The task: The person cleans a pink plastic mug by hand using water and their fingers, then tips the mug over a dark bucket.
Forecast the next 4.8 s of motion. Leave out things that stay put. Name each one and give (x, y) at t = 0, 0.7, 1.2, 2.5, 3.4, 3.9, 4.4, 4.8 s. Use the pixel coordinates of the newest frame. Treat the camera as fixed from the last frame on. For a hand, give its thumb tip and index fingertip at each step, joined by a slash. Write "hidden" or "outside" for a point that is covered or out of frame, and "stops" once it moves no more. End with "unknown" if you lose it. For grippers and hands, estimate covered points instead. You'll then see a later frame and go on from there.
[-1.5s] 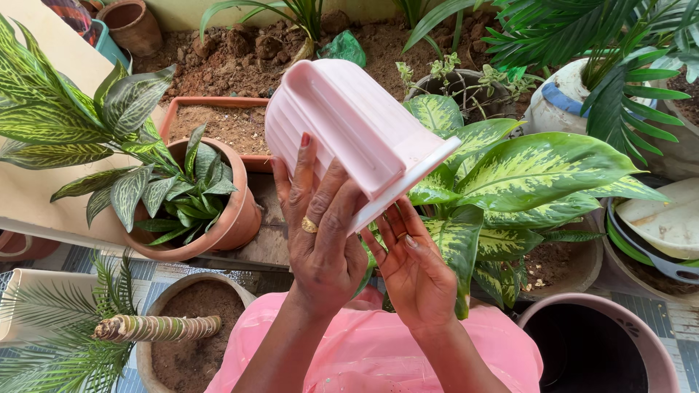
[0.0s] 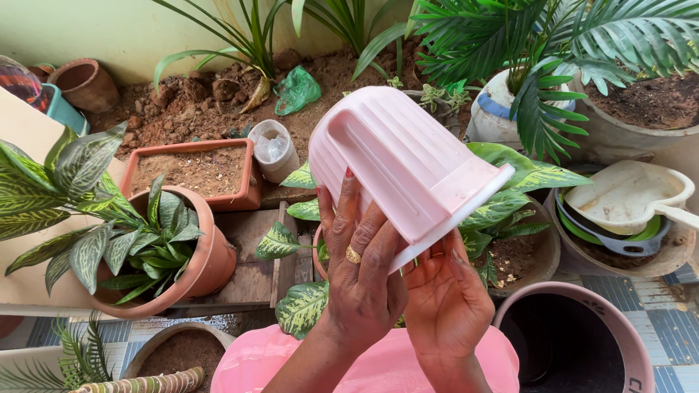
pink plastic mug: (402, 169) (342, 171) (305, 171) (263, 177) (336, 169) (381, 163) (437, 158) (411, 161)
left hand: (393, 242)/(403, 212) (335, 243)/(344, 216) (304, 235)/(306, 211) (277, 237)/(257, 218) (329, 238)/(334, 213) (374, 240)/(373, 216) (428, 235)/(425, 210) (404, 228)/(401, 206)
right hand: (462, 255)/(440, 210) (417, 253)/(399, 211) (398, 251)/(383, 211) (351, 274)/(344, 224) (423, 260)/(405, 209) (454, 261)/(432, 209) (498, 259)/(471, 204) (482, 253)/(460, 204)

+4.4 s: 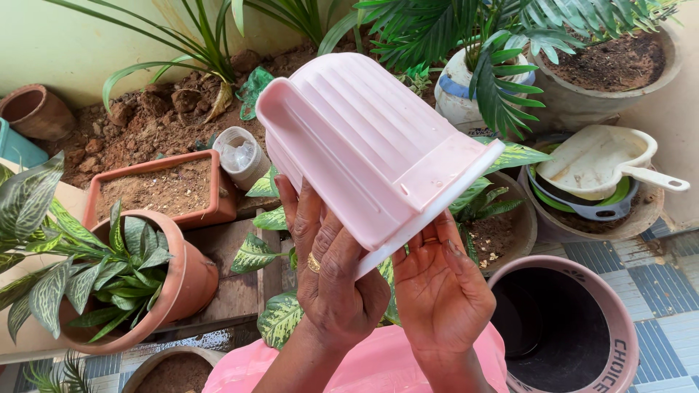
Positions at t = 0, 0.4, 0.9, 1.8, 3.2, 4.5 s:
pink plastic mug: (371, 155) (347, 160) (308, 170) (317, 156) (543, 145) (544, 229)
left hand: (373, 235)/(363, 211) (352, 230)/(340, 209) (310, 240)/(307, 213) (322, 237)/(312, 216) (529, 213)/(559, 171) (536, 280)/(565, 261)
right hand: (457, 247)/(430, 193) (444, 242)/(422, 194) (414, 250)/(392, 195) (429, 259)/(403, 194) (581, 203)/(559, 174) (560, 269)/(538, 248)

